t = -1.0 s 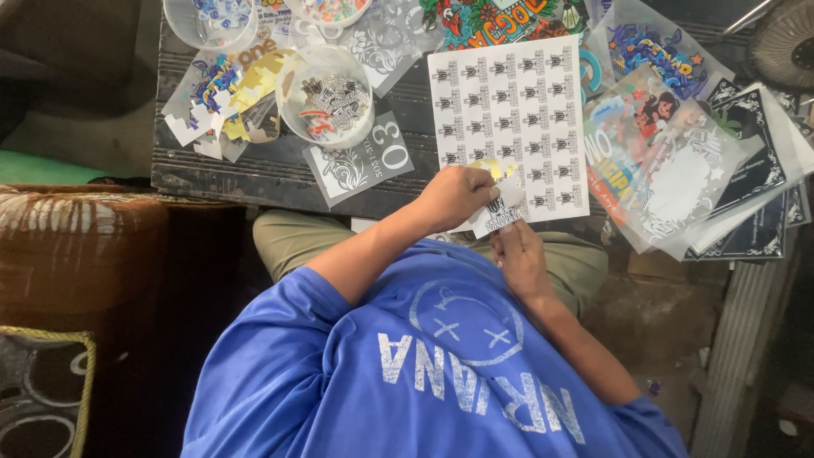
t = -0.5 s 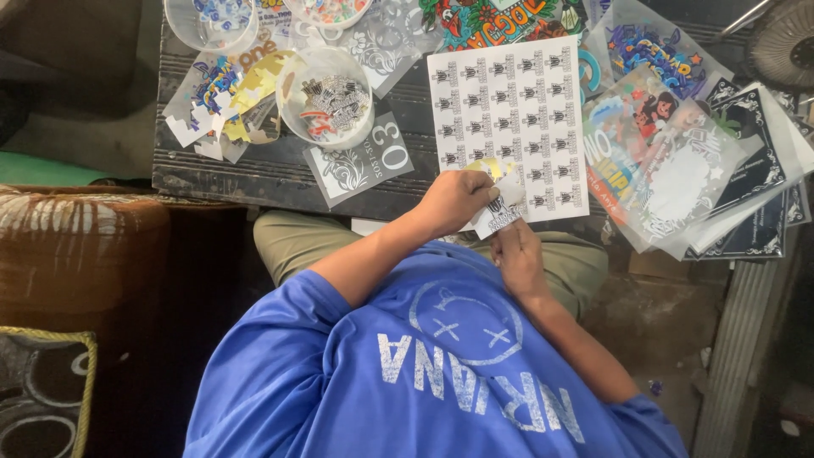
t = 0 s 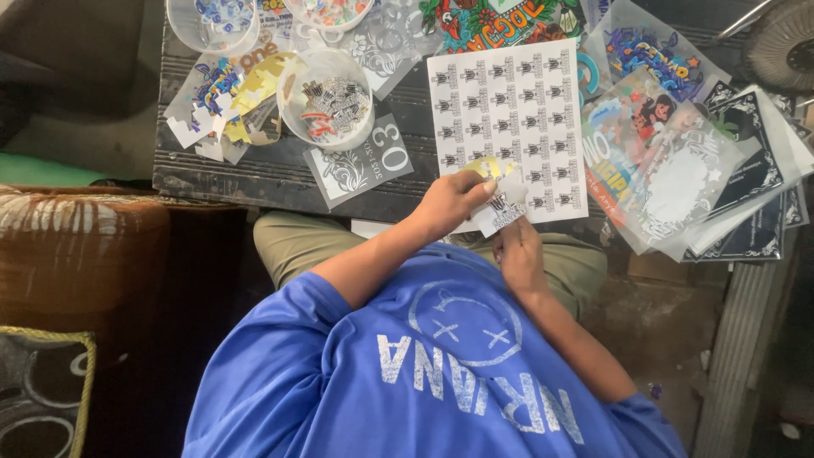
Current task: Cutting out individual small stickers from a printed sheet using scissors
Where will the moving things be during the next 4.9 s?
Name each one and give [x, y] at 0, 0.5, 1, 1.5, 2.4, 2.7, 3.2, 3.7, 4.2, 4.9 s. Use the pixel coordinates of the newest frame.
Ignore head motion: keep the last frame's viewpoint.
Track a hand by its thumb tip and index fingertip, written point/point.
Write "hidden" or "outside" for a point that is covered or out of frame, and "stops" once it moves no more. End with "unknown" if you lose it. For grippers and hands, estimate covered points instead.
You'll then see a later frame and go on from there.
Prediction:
small sticker sheet with black logo and yellow edge: [497, 198] [495, 199] [492, 200] [490, 201] [485, 201] [486, 201] [485, 201] [476, 197] stops
left hand: [492, 185]/[487, 188] [486, 199]/[485, 205] [472, 201]/[468, 202] [472, 200]/[469, 203] [463, 195]/[463, 193] [461, 196]/[466, 194] [464, 196]/[465, 193] [461, 192]/[462, 189] [461, 198]/[462, 196] [463, 202]/[465, 199]
right hand: [508, 218]/[496, 242] [511, 207]/[495, 245] [504, 215]/[492, 244] [499, 217]/[488, 247] [496, 225]/[479, 238] stops

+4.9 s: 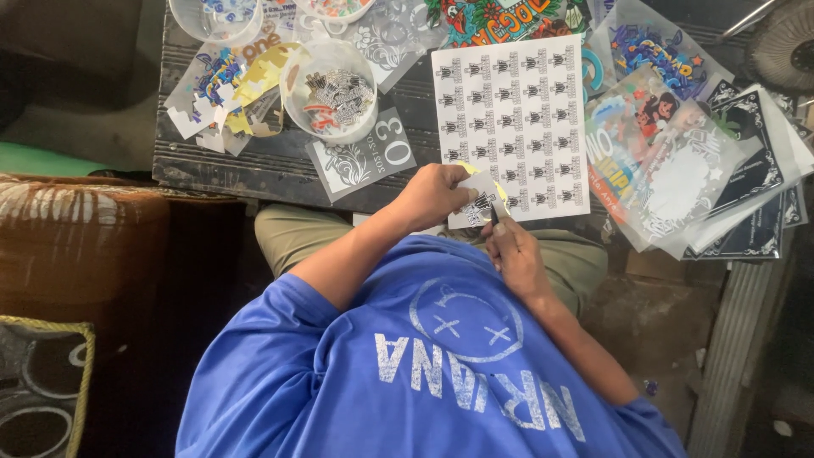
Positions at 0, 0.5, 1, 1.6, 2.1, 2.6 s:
small dark scissors: [495, 220] [491, 224] [485, 226] [491, 226] [503, 238] [505, 239]
left hand: [468, 197]/[469, 195] [459, 198]/[461, 197] [463, 204]/[465, 202] [474, 208]/[477, 204] [489, 205]/[487, 204] [495, 198]/[486, 203]

